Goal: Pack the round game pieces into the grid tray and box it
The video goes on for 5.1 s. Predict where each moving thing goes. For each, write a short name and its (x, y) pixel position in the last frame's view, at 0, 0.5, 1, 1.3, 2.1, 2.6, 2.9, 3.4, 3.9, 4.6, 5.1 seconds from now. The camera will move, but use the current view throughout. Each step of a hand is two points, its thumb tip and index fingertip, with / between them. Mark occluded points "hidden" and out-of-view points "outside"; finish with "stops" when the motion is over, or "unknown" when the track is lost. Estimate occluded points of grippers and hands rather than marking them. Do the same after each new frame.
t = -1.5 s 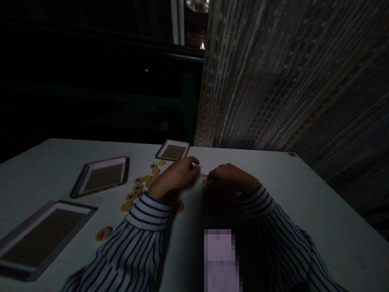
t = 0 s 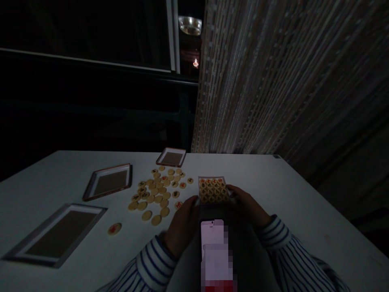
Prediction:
round wooden game piece with black character: (176, 194) (176, 194) (176, 194) (176, 194) (176, 194) (175, 194) (175, 194) (175, 194) (174, 191) (192, 173) (205, 164)
left hand: (198, 206)/(199, 197) (202, 209)/(205, 200) (202, 209)/(205, 201) (203, 209)/(205, 201) (199, 207)/(201, 198) (176, 191)/(177, 182) (175, 195)/(177, 188) (176, 197)/(178, 190) (176, 194)/(177, 185) (192, 177)/(192, 167) (204, 169)/(204, 159)
right hand: (229, 205)/(226, 186) (229, 205)/(225, 187) (229, 204)/(225, 188) (229, 204)/(225, 188) (228, 202)/(226, 188) (224, 192)/(222, 184) (210, 182)/(207, 176) (194, 188)/(193, 181) (196, 185)/(194, 179) (210, 169)/(207, 166) (213, 162)/(210, 162)

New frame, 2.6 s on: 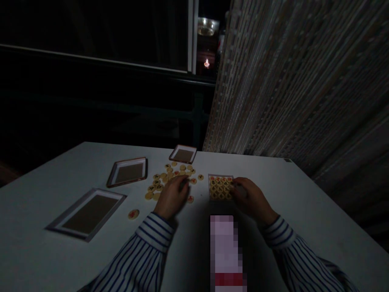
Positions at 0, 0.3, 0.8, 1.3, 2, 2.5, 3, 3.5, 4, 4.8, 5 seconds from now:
round wooden game piece with black character: (187, 188) (187, 188) (186, 188) (186, 185) (205, 168) (217, 161) stops
left hand: (188, 184)/(189, 177) (187, 189)/(188, 182) (187, 191)/(189, 185) (188, 187)/(188, 180) (204, 172)/(204, 163) (216, 166)/(216, 157) (216, 168)/(218, 159) (217, 163)/(217, 162) (217, 164)/(217, 163) (215, 160)/(216, 161) (216, 161)/(217, 161)
right hand: (234, 189)/(232, 182) (221, 179)/(218, 173) (205, 183)/(203, 177) (207, 181)/(205, 175) (221, 166)/(218, 164) (225, 160)/(221, 160) (219, 163)/(217, 162) stops

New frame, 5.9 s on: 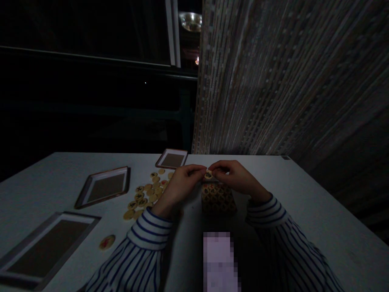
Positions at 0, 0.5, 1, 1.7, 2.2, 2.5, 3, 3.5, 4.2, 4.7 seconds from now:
left hand: (207, 171)/(209, 171) (206, 170)/(208, 169) (207, 169)/(207, 169) (207, 171)/(207, 171) (206, 170)/(207, 168) (208, 171)/(208, 169) (209, 172)/(208, 173) (207, 171)/(208, 169) (203, 169)/(204, 168) (197, 173)/(198, 168)
right hand: (215, 174)/(207, 173) (213, 172)/(208, 170) (213, 172)/(208, 169) (212, 174)/(206, 173) (212, 173)/(207, 170) (212, 172)/(207, 170) (210, 173)/(205, 173) (211, 172)/(204, 170) (205, 178)/(203, 168) (208, 179)/(206, 175)

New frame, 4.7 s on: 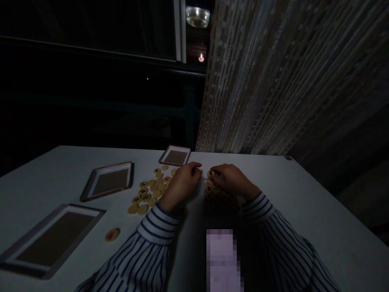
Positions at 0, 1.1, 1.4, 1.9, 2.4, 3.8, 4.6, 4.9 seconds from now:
round wooden game piece with black character: (211, 174) (211, 181) (211, 182) (210, 181) (210, 182) hidden hidden hidden
left hand: (201, 171)/(202, 165) (197, 168)/(198, 164) (196, 169)/(198, 164) (198, 168)/(199, 164) (197, 169)/(200, 165) (191, 165)/(192, 167) stops
right hand: (211, 177)/(210, 172) (213, 182)/(212, 182) (212, 182)/(211, 182) (213, 182)/(209, 181) (213, 182)/(209, 182) (224, 170)/(221, 171) (225, 169)/(222, 170) (220, 164)/(217, 165)

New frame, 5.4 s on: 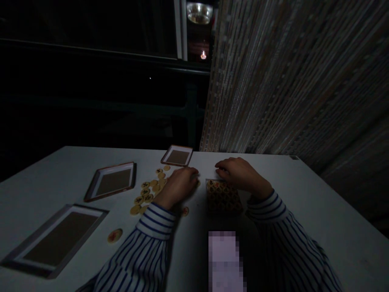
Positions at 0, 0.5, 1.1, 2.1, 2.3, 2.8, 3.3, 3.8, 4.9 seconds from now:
round wooden game piece with black character: (198, 183) (198, 183) (198, 183) (204, 172) (205, 172) (206, 172) (208, 172) (209, 172) (212, 172)
left hand: (197, 178)/(199, 176) (199, 183)/(201, 182) (199, 183)/(200, 181) (204, 175)/(207, 167) (205, 175)/(208, 166) (207, 176)/(209, 166) (209, 176)/(209, 164) (211, 176)/(211, 165) (212, 171)/(211, 168)

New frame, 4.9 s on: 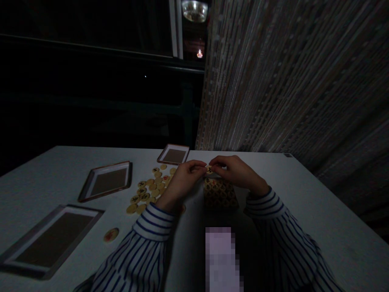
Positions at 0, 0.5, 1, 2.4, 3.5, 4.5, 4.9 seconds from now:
round wooden game piece with black character: (208, 170) (210, 170) (209, 170) (216, 179) stops
left hand: (208, 169)/(207, 166) (207, 168)/(208, 167) (207, 169)/(209, 169) (202, 180)/(205, 178) stops
right hand: (213, 168)/(209, 168) (210, 175)/(206, 167) (210, 175)/(207, 169) (218, 181)/(217, 179) (218, 179)/(217, 180) stops

